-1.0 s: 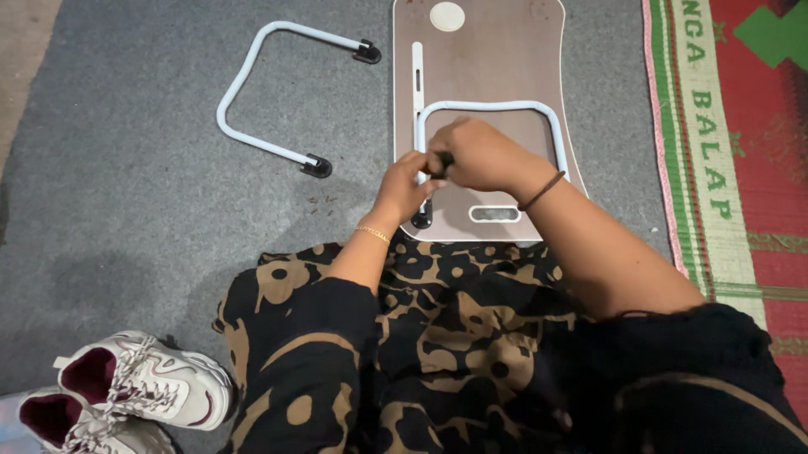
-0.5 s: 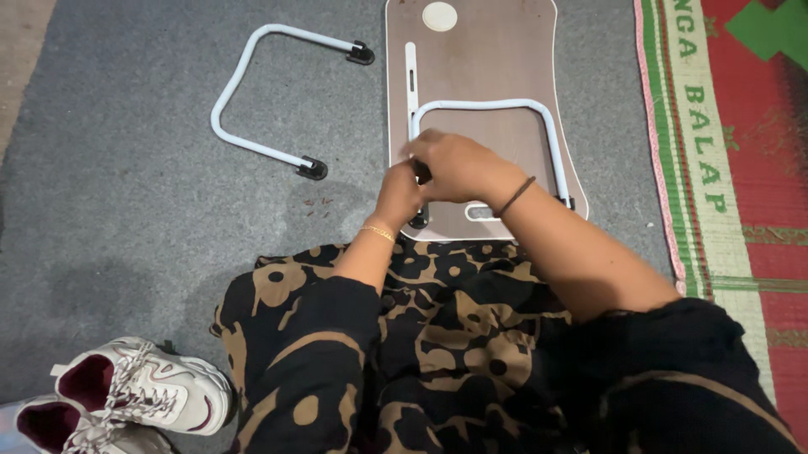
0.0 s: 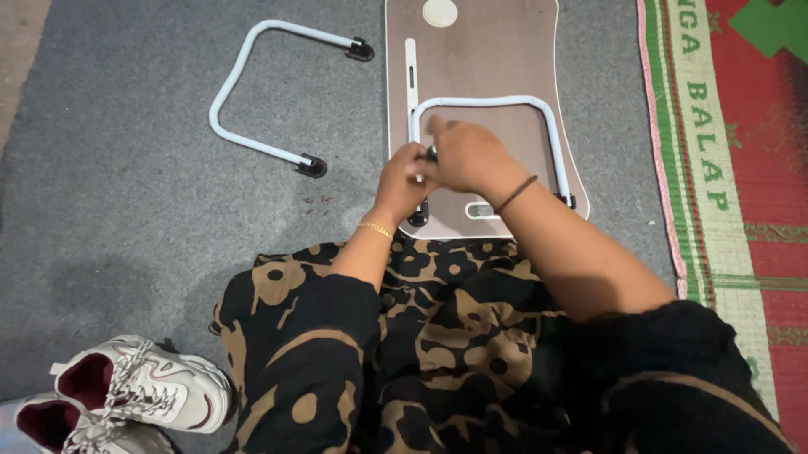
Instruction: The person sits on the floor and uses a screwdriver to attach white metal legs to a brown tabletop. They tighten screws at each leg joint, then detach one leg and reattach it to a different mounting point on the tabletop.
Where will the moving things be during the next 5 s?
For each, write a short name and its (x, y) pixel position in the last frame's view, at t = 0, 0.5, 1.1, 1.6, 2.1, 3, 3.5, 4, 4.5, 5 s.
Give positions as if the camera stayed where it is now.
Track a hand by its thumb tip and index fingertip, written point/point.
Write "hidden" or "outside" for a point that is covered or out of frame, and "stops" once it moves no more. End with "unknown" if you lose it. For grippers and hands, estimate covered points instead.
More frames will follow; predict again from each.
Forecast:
black-handled screwdriver: (427, 161) (422, 163) (419, 169) (421, 167) (424, 165) (432, 165) (453, 150) (460, 153) (462, 153) (496, 167)
left hand: (437, 181)/(424, 162) (443, 193)/(434, 176) (436, 181)/(428, 162) (438, 184)/(427, 157) (446, 185)/(432, 162) (455, 180)/(438, 163) (390, 192)/(400, 181) (383, 190)/(392, 181) (377, 198)/(380, 181) (389, 207)/(393, 186)
right hand: (418, 171)/(438, 143) (422, 175)/(427, 145) (430, 183)/(410, 164) (425, 185)/(424, 152) (428, 173)/(425, 150) (438, 166)/(428, 142) (476, 134)/(466, 96) (491, 134)/(488, 101) (491, 135)/(488, 103) (520, 153)/(519, 126)

